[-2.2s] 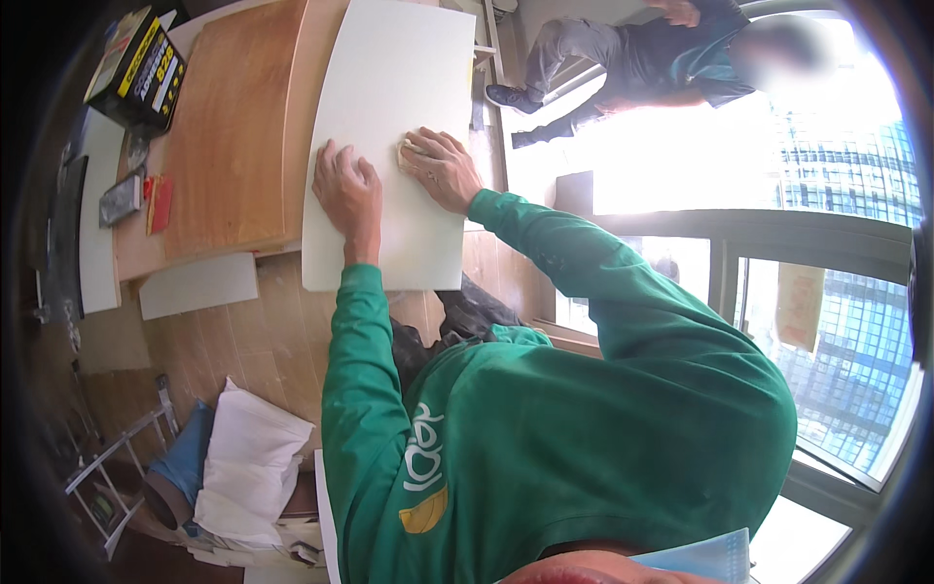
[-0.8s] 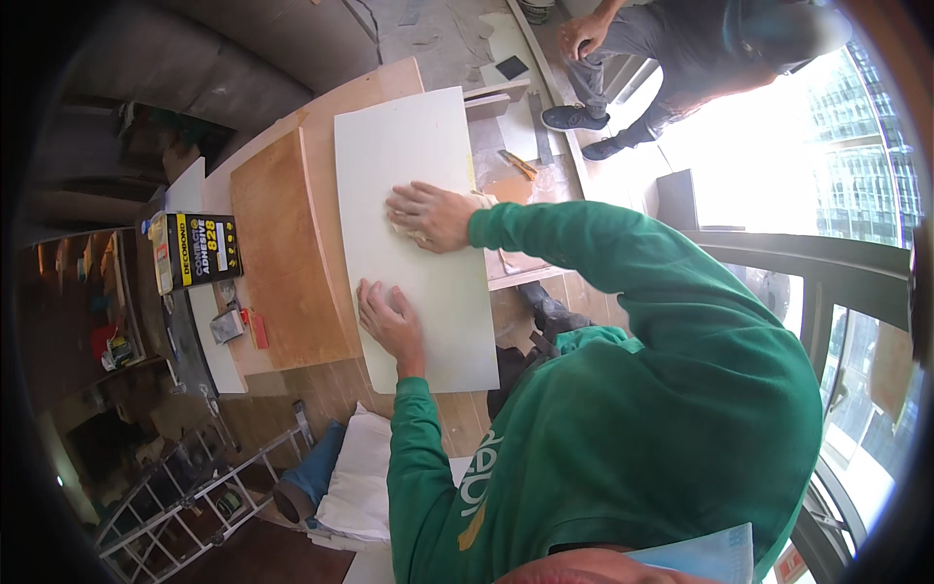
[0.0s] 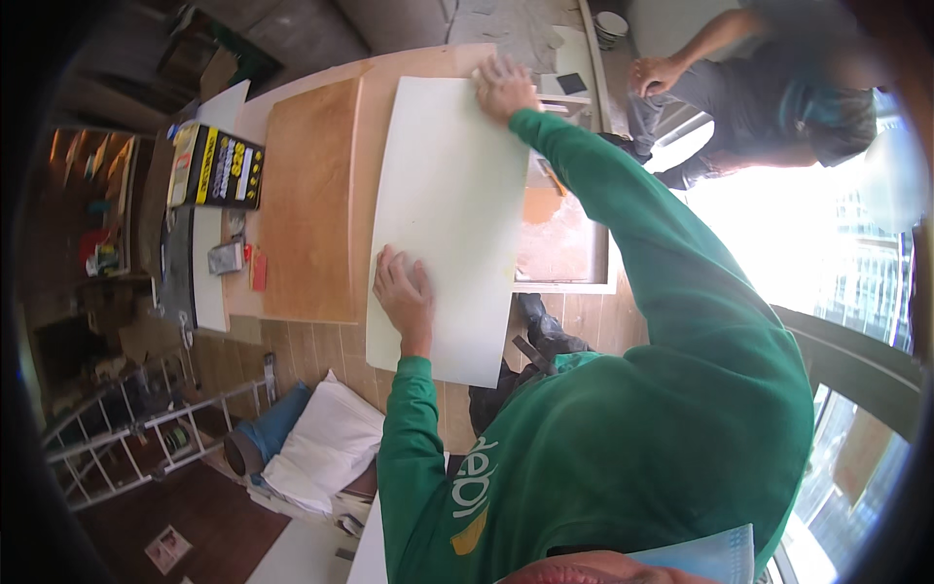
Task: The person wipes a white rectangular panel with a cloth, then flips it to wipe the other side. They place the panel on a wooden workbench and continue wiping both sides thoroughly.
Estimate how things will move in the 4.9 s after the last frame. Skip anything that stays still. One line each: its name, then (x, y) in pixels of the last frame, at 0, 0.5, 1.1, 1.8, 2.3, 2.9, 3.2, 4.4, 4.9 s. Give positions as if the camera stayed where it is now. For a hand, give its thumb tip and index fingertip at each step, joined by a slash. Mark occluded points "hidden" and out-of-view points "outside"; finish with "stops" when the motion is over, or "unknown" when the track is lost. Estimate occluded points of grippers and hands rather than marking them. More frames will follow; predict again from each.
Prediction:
white rectangular panel: (450, 222) (447, 226) (439, 228) (444, 233) (450, 230) (422, 222) (404, 215) (432, 210) (438, 218)
cream wiping cloth: (493, 83) (478, 114) (497, 104) (479, 206) (463, 326) (458, 158) (444, 103) (447, 180) (477, 115)
left hand: (417, 264)/(402, 255) (417, 267)/(401, 260) (422, 259)/(406, 252) (421, 253)/(404, 247) (414, 250)/(409, 245) (400, 267)/(379, 249) (396, 271)/(369, 251) (469, 76)/(476, 74) (391, 260)/(381, 241)
right hand: (479, 94)/(478, 69) (473, 125)/(467, 95) (483, 117)/(472, 85) (466, 217)/(468, 177) (451, 327)/(449, 296) (444, 164)/(453, 134) (428, 107)/(441, 84) (429, 186)/(430, 154) (456, 117)/(460, 87)

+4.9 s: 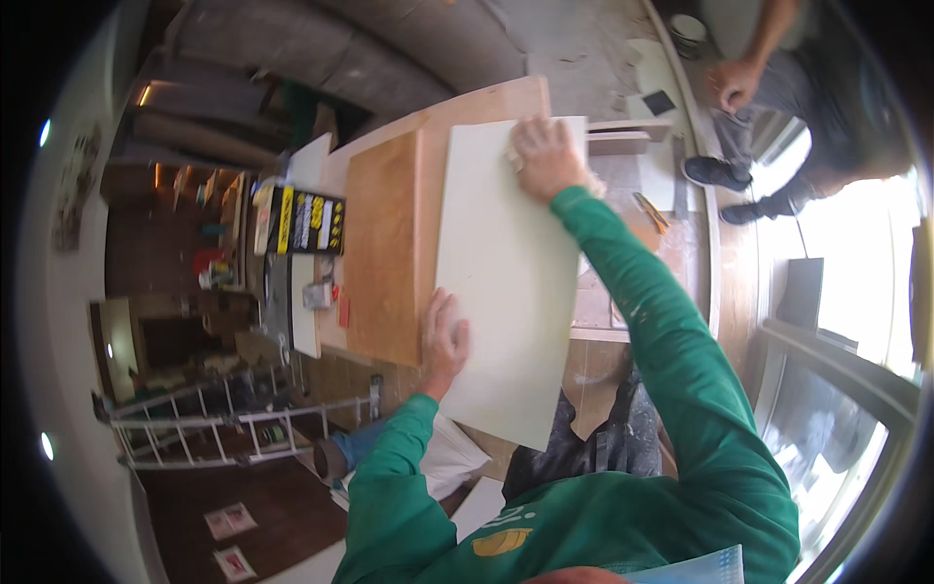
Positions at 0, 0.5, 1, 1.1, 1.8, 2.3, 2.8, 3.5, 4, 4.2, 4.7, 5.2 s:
white rectangular panel: (509, 270) (529, 279) (532, 271) (528, 280) (521, 278) (506, 290) (529, 283) (508, 309) (520, 303) (505, 298) (501, 310) (491, 321)
cream wiping cloth: (543, 156) (544, 242) (586, 243) (595, 200) (559, 323) (574, 142) (552, 332) (493, 201) (521, 291) (532, 355) (510, 259) (520, 148)
left hand: (460, 312)/(451, 293) (487, 301)/(470, 278) (489, 297)/(473, 277) (487, 305)/(472, 286) (482, 298)/(468, 281) (472, 315)/(460, 297) (480, 298)/(465, 279) (476, 344)/(463, 321) (471, 337)/(456, 315) (460, 350)/(442, 333) (473, 384)/(475, 376) (470, 393)/(474, 383)
right hand: (520, 162)/(520, 127) (528, 258)/(520, 218) (570, 246)/(566, 206) (576, 202)/(576, 163) (547, 329)/(541, 290) (550, 145)/(559, 108) (521, 335)/(515, 295) (461, 208)/(458, 172) (493, 297)/(488, 257) (508, 357)/(501, 320) (488, 267)/(481, 225) (491, 152)/(495, 118)

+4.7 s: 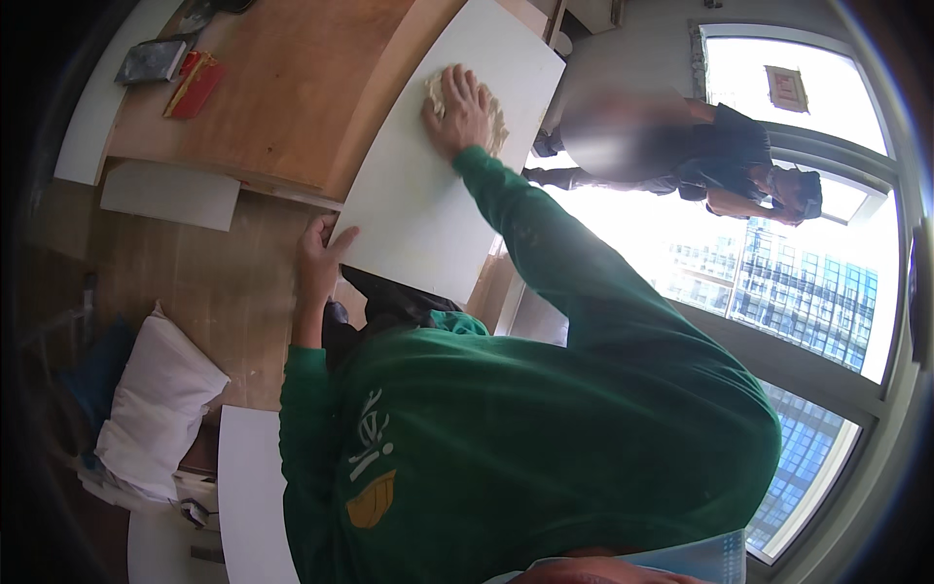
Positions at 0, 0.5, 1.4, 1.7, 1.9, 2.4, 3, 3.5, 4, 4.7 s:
white rectangular panel: (445, 149) (435, 155) (468, 126) (448, 143) (444, 146) (446, 142) (462, 142) (462, 142) (462, 142) (460, 124)
cream wiping cloth: (463, 109) (497, 40) (423, 173) (455, 83) (485, 33) (454, 88) (454, 224) (389, 204) (469, 199) (480, 14)
left hand: (356, 229)/(349, 221) (351, 240)/(348, 230) (370, 247)/(377, 208) (357, 265)/(364, 227) (349, 274)/(353, 240) (349, 253)/(352, 225) (249, 276)/(250, 265) (220, 290)/(220, 279) (324, 237)/(324, 209) (398, 182)/(387, 147)
right hand: (430, 106)/(453, 69) (475, 25)/(495, 8) (391, 154)/(419, 118) (423, 66)/(456, 42) (460, 16)/(493, 2) (425, 72)/(452, 45) (427, 204)/(460, 173) (363, 181)/(384, 147) (454, 172)/(491, 160) (462, 5)/outside

